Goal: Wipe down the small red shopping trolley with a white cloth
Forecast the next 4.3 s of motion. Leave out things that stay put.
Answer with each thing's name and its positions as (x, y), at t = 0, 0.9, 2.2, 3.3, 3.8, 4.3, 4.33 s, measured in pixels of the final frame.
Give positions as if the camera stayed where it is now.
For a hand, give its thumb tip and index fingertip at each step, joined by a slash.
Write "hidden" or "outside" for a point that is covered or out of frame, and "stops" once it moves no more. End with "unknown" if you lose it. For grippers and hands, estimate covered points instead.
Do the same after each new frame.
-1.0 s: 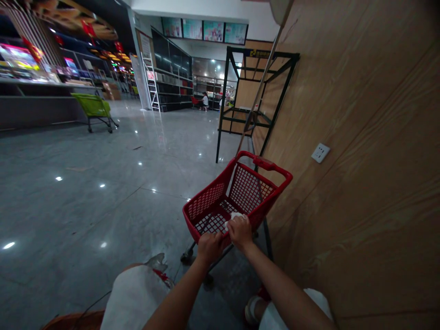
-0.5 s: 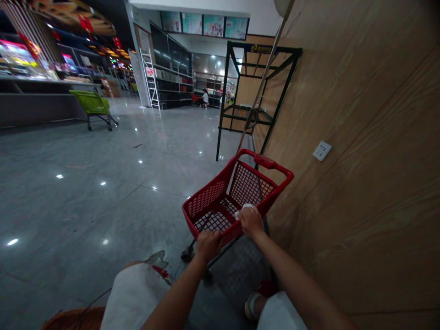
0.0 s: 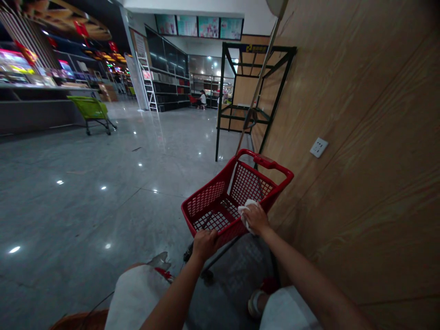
white cloth: (246, 209) (226, 224) (241, 220) (247, 211) (237, 211) (259, 206) (250, 209)
left hand: (218, 237)/(214, 238) (222, 238)/(220, 239) (220, 239)/(216, 241) (213, 237)/(208, 240) (228, 225)/(225, 219) stops
right hand: (244, 213)/(241, 210) (223, 233)/(220, 232) (241, 216)/(239, 218) (247, 214)/(242, 209) (235, 214)/(232, 210) (251, 212)/(249, 206) (245, 214)/(242, 209)

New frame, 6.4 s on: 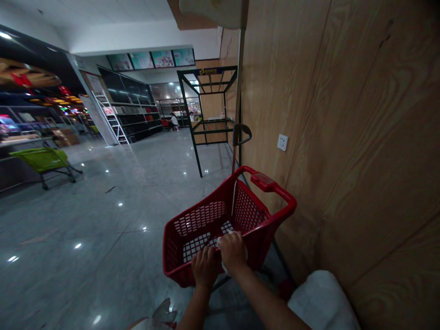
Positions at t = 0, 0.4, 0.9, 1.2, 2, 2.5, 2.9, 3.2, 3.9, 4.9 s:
small red shopping trolley: (223, 227) (219, 218) (218, 214) (218, 217) (217, 217) (214, 218) (216, 217) (215, 218) (217, 215) (222, 212)
white cloth: (221, 244) (244, 229) (219, 240) (247, 220) (228, 239) (244, 225) (214, 244) (253, 218) (245, 223) (201, 239)
left hand: (212, 255)/(212, 249) (205, 247)/(205, 241) (208, 242)/(209, 236) (213, 244)/(211, 238) (211, 245)/(208, 238) (208, 247)/(205, 241) (209, 249)/(208, 241) (210, 247)/(206, 239) (194, 250)/(194, 244) (198, 247)/(199, 245)
right hand: (224, 239)/(221, 242) (242, 216)/(241, 219) (217, 230)/(218, 231) (242, 214)/(243, 217) (223, 226)/(225, 229) (244, 210)/(246, 211) (210, 237)/(212, 237) (251, 210)/(247, 208) (243, 213)/(241, 211) (202, 243)/(201, 240)

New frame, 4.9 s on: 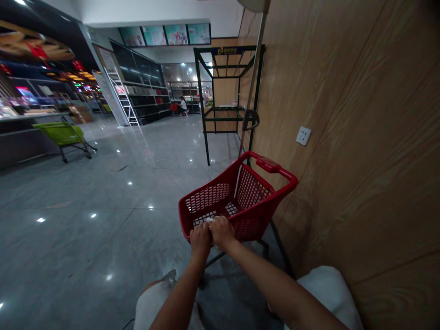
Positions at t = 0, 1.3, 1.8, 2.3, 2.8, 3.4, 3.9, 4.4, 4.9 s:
small red shopping trolley: (232, 200) (233, 201) (229, 202) (221, 196) (217, 193) (213, 192) (211, 190) (212, 189) (215, 193)
white cloth: (210, 222) (214, 224) (269, 208) (261, 200) (253, 183) (243, 181) (236, 185) (232, 182) (246, 187)
left hand: (207, 229)/(207, 227) (211, 230)/(210, 229) (204, 229)/(202, 228) (209, 204)/(212, 194) (241, 192)/(239, 187) (241, 201)/(235, 196) (239, 204)/(233, 197) (230, 199)/(225, 199) (216, 201)/(215, 200)
right hand: (211, 226)/(210, 223) (215, 226)/(215, 224) (272, 199)/(262, 197) (260, 195)/(253, 191) (257, 195)/(243, 189) (239, 191)/(231, 187) (231, 187)/(225, 185) (229, 186)/(224, 183) (243, 178)/(238, 178)

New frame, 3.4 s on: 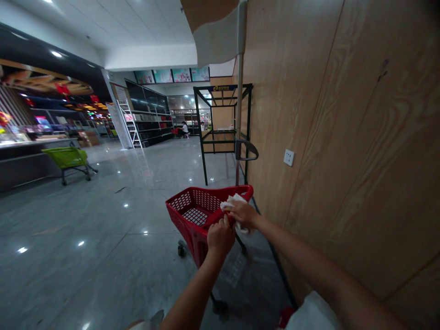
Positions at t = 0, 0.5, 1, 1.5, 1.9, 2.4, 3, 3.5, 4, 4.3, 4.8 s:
small red shopping trolley: (205, 215) (203, 213) (203, 212) (206, 216) (198, 219) (195, 222) (193, 228) (199, 230) (200, 233) (199, 233) (200, 237)
white cloth: (234, 204) (227, 207) (224, 204) (239, 209) (230, 214) (232, 221) (240, 240) (201, 249) (215, 252) (211, 249) (209, 225)
left hand: (232, 224)/(226, 218) (230, 227)/(224, 220) (220, 222)/(216, 222) (206, 224)/(207, 223) (224, 211)/(223, 212) (220, 215)/(217, 218) (186, 220)/(189, 222) (192, 239)/(189, 249) (184, 239)/(182, 247) (186, 239)/(185, 245) (188, 240)/(187, 248)
right hand: (230, 213)/(223, 209) (223, 209)/(216, 207) (221, 208)/(217, 205) (235, 199)/(230, 200) (226, 210)/(223, 211) (228, 218)/(223, 215) (236, 223)/(230, 216) (200, 242)/(201, 242) (220, 246)/(215, 244) (214, 246)/(207, 236) (219, 218)/(216, 211)

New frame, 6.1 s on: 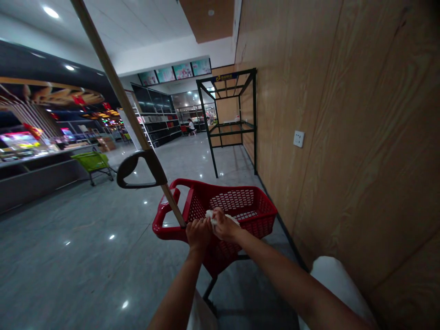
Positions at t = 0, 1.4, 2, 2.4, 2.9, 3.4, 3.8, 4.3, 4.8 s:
white cloth: (216, 217) (223, 221) (217, 219) (233, 216) (240, 220) (217, 221) (246, 218) (255, 215) (237, 215)
left hand: (208, 219)/(208, 225) (209, 215)/(208, 221) (209, 214)/(208, 220) (209, 213)/(208, 221) (209, 213)/(207, 220) (210, 214)/(209, 221) (212, 213)/(210, 219) (234, 220)/(231, 222) (234, 219)/(233, 221)
right hand: (214, 225)/(211, 216) (223, 222)/(223, 221) (217, 223)/(213, 220) (231, 218)/(228, 216) (239, 215)/(235, 214) (214, 225)/(212, 219) (244, 218)/(242, 211) (254, 216)/(250, 212) (236, 220)/(232, 215)

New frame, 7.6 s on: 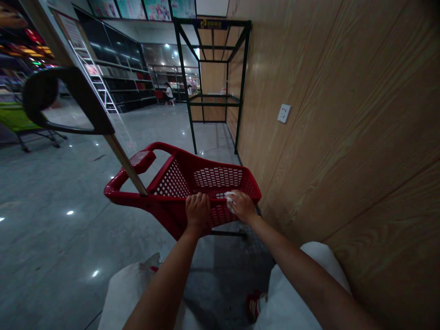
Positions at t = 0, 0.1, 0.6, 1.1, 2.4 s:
white cloth: (231, 201) (214, 200) (240, 201) (209, 201) (249, 207)
right hand: (227, 201)/(224, 196) (214, 201)/(211, 196) (240, 202)/(236, 196) (208, 203)/(205, 198) (248, 206)/(243, 201)

